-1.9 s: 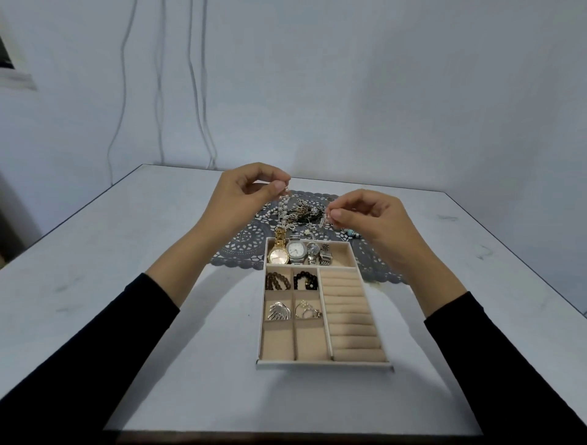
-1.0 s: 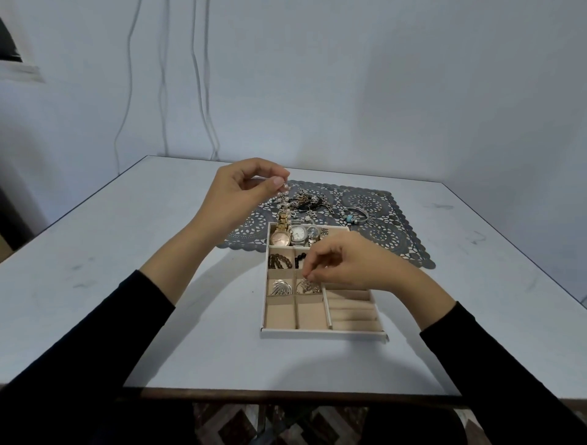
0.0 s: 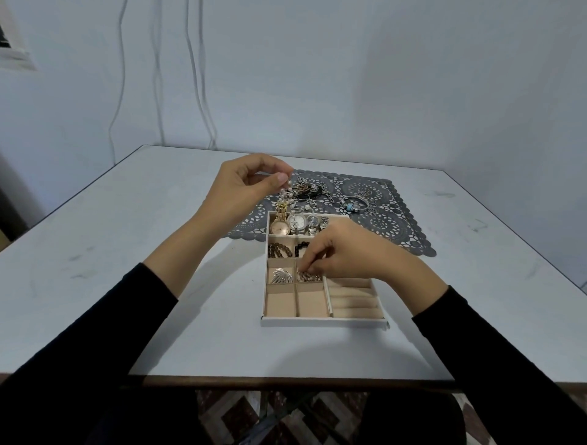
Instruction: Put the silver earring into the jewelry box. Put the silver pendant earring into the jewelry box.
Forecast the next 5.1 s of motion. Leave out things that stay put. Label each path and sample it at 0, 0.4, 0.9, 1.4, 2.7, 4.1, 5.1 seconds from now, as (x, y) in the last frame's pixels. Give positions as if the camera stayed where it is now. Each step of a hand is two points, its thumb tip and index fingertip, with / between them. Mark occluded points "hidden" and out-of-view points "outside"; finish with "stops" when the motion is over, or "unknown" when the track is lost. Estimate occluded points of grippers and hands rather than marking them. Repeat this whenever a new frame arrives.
long pearl strand earring: (285, 200) (284, 208) (294, 230) (288, 249) (284, 263) (278, 276) (278, 276)
left hand: (283, 178)/(291, 171) (283, 186)/(290, 179) (293, 204)/(300, 195) (287, 222)/(295, 219) (284, 247)/(291, 239) (261, 206)/(265, 206) (266, 184)/(266, 175)
right hand: (308, 268)/(297, 268) (338, 225)/(331, 214) (370, 242)/(371, 229) (370, 245)/(369, 233) (371, 245)/(369, 237) (379, 231)/(375, 220) (321, 191)/(320, 185)

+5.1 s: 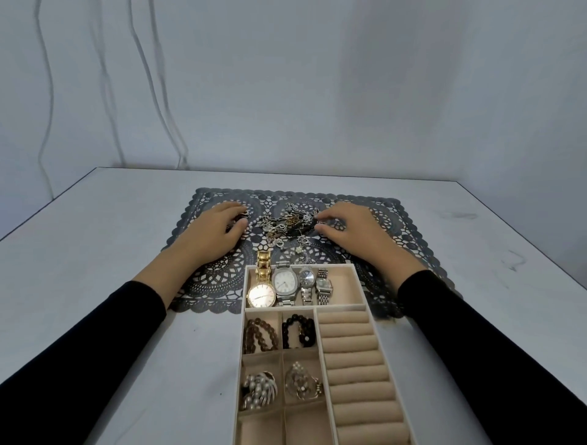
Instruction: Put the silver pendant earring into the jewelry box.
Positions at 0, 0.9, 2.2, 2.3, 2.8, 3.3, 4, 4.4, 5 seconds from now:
silver pendant earring with blue stone: (302, 244) (302, 244) (301, 249) (302, 249) (301, 249) (303, 248) (311, 233) (312, 213) (314, 200)
silver heart-shaped earring: hidden (249, 220) (254, 218) (255, 218) (255, 219) (255, 220) (251, 211) (251, 198) (257, 189)
left hand: (246, 220)/(246, 205) (245, 215)/(247, 213) (253, 220)/(256, 212) (254, 220)/(256, 213) (253, 220)/(254, 212) (252, 219)/(255, 213) (246, 208)/(249, 206) (248, 196)/(248, 197) (253, 187)/(255, 186)
right hand: (316, 226)/(314, 217) (301, 238)/(304, 234) (310, 240)/(307, 236) (310, 240)/(308, 237) (311, 240)/(308, 234) (314, 242)/(313, 239) (314, 212)/(319, 210) (314, 194)/(319, 193) (314, 179)/(320, 177)

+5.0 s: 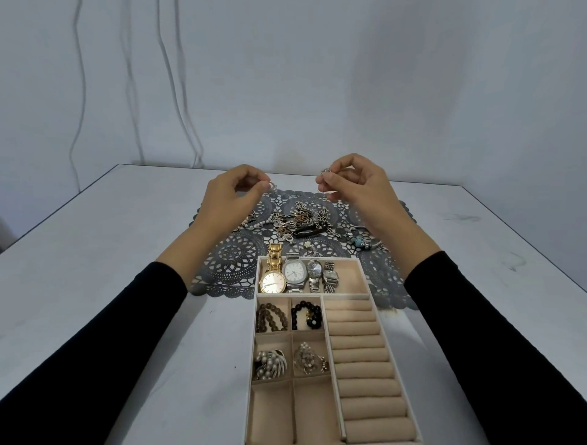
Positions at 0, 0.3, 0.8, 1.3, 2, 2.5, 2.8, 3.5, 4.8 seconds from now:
silver pendant earring with blue stone: (324, 195) (319, 193) (322, 202) (315, 260) (311, 406) (309, 416) (314, 426) (319, 425) (311, 424)
silver heart-shaped earring: (271, 185) (276, 187) (274, 198) (273, 223) (268, 231) (271, 232) (272, 233) (273, 236) (274, 243)
left hand: (267, 183)/(269, 183) (271, 183)/(273, 181) (269, 198)/(271, 193) (269, 222)/(270, 220) (261, 227)/(263, 226) (266, 232)/(266, 225) (266, 232)/(266, 226) (268, 234)/(268, 230) (270, 242)/(271, 235)
right hand: (324, 177)/(330, 175) (320, 174)/(326, 170) (328, 176)/(333, 170) (324, 230)/(326, 221) (313, 354)/(311, 339) (325, 396)/(315, 378) (336, 421)/(322, 407) (338, 371)/(323, 357) (309, 409)/(293, 409)

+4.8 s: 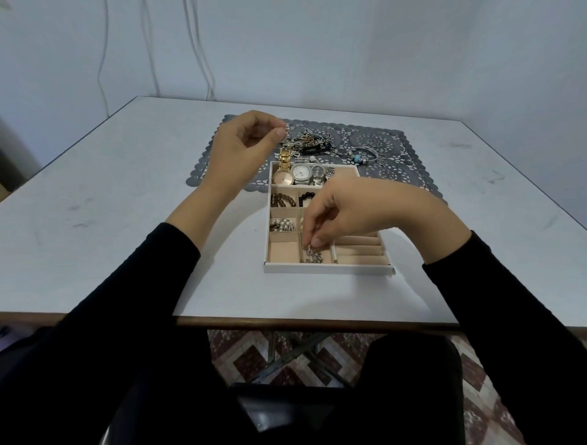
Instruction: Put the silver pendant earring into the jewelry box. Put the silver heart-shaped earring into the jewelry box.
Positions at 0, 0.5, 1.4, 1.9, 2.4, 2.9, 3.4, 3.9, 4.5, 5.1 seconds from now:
silver heart-shaped earring: (285, 135) (286, 139) (286, 154) (287, 181) (287, 236) (285, 252) (286, 253) (288, 259) stops
left hand: (282, 133)/(282, 128) (282, 139)/(283, 133) (281, 151)/(283, 146) (283, 177)/(286, 174) (283, 228)/(289, 224) (288, 247)/(296, 250) (291, 251)/(299, 250) (281, 194)/(284, 190) (268, 146)/(270, 137) (295, 151)/(301, 145)
right hand: (311, 244)/(299, 243) (324, 238)/(306, 235) (374, 183)/(378, 170) (372, 189)/(373, 189) (372, 189)/(373, 191) (372, 189)/(373, 189) (372, 189)/(372, 188) (379, 183)/(375, 183) (359, 147)/(357, 138) (318, 148)/(316, 144)

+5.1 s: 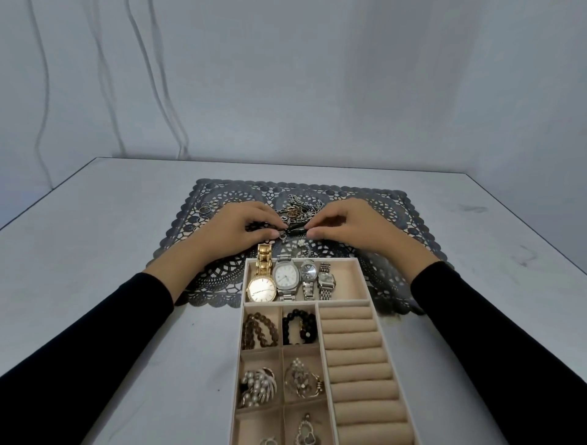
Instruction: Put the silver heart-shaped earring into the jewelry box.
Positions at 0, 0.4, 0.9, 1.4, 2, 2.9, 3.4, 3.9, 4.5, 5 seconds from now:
gold sparkly hoop earring: (304, 247) (305, 249) (310, 243) (310, 243) (311, 243) (310, 242) (310, 223) (316, 227) (316, 290) (308, 425)
gold sparkly hoop earring: (283, 239) (284, 240) (282, 236) (283, 236) (284, 236) (282, 238) (283, 223) (269, 222) (254, 257) (254, 262)
left hand: (279, 233)/(287, 225) (281, 237)/(287, 230) (280, 233)/(287, 224) (283, 236)/(286, 228) (283, 234)/(286, 224) (283, 234)/(281, 230) (282, 218)/(281, 217) (269, 217)/(269, 215) (247, 255)/(249, 251) (246, 262)/(245, 258)
right hand: (307, 233)/(305, 227) (301, 244)/(298, 238) (306, 237)/(304, 234) (309, 239)/(305, 234) (308, 239)/(305, 233) (308, 238)/(306, 233) (312, 219)/(313, 214) (321, 220)/(319, 209) (318, 286)/(314, 263) (306, 415)/(294, 392)

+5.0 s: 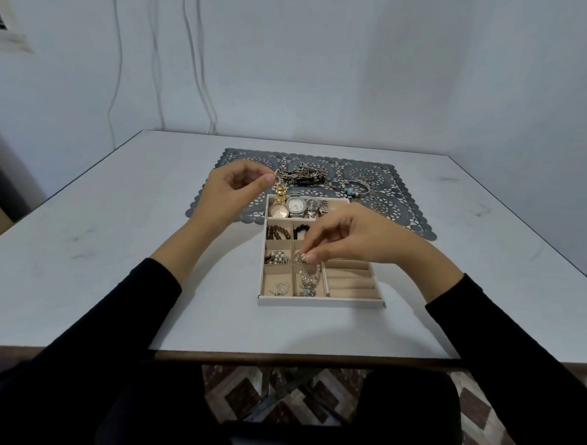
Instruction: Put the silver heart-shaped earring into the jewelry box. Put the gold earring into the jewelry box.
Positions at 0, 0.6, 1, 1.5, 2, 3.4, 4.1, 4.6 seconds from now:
gold sparkly hoop earring: (309, 271) (308, 282) stops
gold sparkly hoop earring: (276, 184) (278, 186) (279, 188) (284, 190) (290, 209) (272, 288) stops
left hand: (273, 178)/(273, 174) (274, 180)/(274, 176) (276, 181)/(276, 177) (280, 184)/(281, 180) (288, 200)/(288, 199) (286, 273)/(295, 270) (262, 174)/(268, 170) (281, 181)/(284, 176)
right hand: (308, 257)/(302, 248) (304, 274)/(294, 267) (310, 270)/(296, 264) (362, 211)/(363, 198) (366, 221)/(369, 222) (365, 222)/(366, 216) (365, 186)/(361, 178) (326, 180)/(323, 171)

